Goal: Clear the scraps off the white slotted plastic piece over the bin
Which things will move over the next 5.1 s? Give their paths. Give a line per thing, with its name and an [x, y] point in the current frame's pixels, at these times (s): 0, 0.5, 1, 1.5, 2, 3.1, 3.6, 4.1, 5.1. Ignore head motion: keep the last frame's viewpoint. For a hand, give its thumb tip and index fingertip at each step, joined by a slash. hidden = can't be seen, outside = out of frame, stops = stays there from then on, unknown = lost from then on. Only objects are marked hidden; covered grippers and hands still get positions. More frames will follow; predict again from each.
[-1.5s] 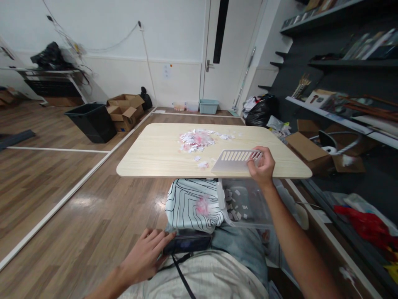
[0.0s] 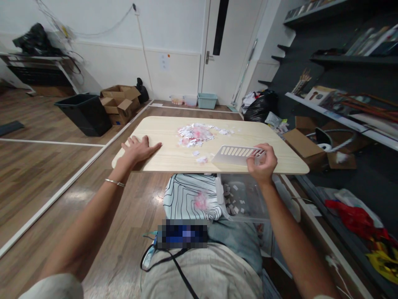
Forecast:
white slotted plastic piece: [237, 156] [240, 155] [236, 158] [234, 160] [239, 156] [238, 156] [249, 155] [237, 156] [241, 156]
right hand: [247, 156]/[253, 149] [248, 156]/[256, 149] [246, 157]/[253, 151] [244, 158]/[252, 151] [248, 156]/[256, 151] [248, 157]/[254, 150] [259, 154]/[267, 147] [247, 155]/[255, 149] [248, 157]/[257, 151]

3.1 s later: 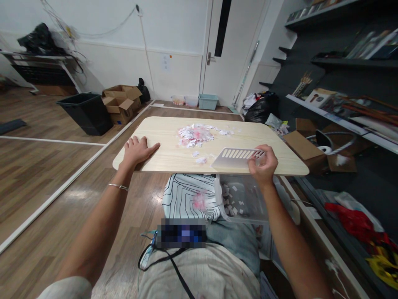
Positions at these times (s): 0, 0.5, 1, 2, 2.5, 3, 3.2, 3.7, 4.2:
white slotted plastic piece: [237, 158] [248, 157] [236, 157] [240, 157] [242, 160] [243, 161] [243, 161] [242, 160] [240, 157]
right hand: [246, 159]/[253, 152] [258, 156]/[266, 150] [246, 157]/[254, 151] [247, 159]/[255, 153] [252, 160]/[260, 153] [252, 161]/[260, 153] [252, 161]/[260, 153] [251, 158]/[259, 151] [248, 154]/[256, 148]

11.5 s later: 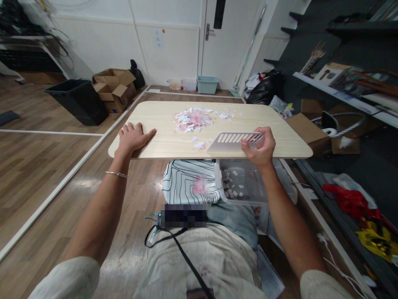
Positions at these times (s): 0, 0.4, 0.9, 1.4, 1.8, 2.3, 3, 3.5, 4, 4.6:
white slotted plastic piece: [234, 142] [235, 142] [234, 143] [232, 143] [234, 144] [230, 148] [230, 150] [232, 144] [240, 141] [238, 141]
right hand: [236, 140]/[251, 135] [237, 140]/[250, 134] [237, 140]/[251, 135] [236, 141]/[249, 136] [237, 143]/[251, 139] [234, 145]/[247, 141] [234, 146]/[247, 142] [236, 143]/[249, 140] [244, 141]/[258, 138] [243, 140]/[257, 137]

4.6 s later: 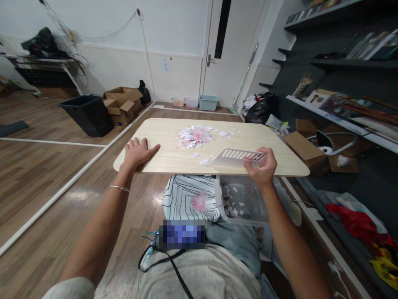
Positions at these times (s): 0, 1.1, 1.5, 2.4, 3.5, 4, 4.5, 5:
white slotted plastic piece: [237, 158] [231, 162] [233, 160] [231, 159] [220, 164] [234, 161] [231, 165] [230, 162]
right hand: [242, 157]/[255, 155] [235, 161]/[248, 157] [236, 160]/[250, 157] [236, 158]/[248, 156] [225, 163]/[235, 160] [237, 160]/[250, 157] [235, 162]/[247, 159] [234, 161]/[246, 158]

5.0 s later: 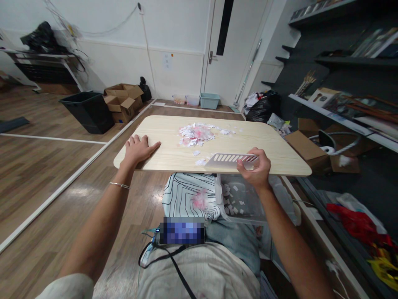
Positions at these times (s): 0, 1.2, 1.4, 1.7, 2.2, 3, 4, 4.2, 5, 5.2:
white slotted plastic piece: [231, 160] [235, 159] [231, 161] [223, 165] [225, 161] [223, 161] [228, 163] [230, 162] stops
right hand: [235, 160]/[247, 157] [238, 158]/[252, 155] [235, 160]/[248, 157] [227, 162]/[240, 159] [231, 160]/[241, 158] [227, 162]/[238, 160] [232, 161]/[243, 158] [233, 160]/[246, 157] stops

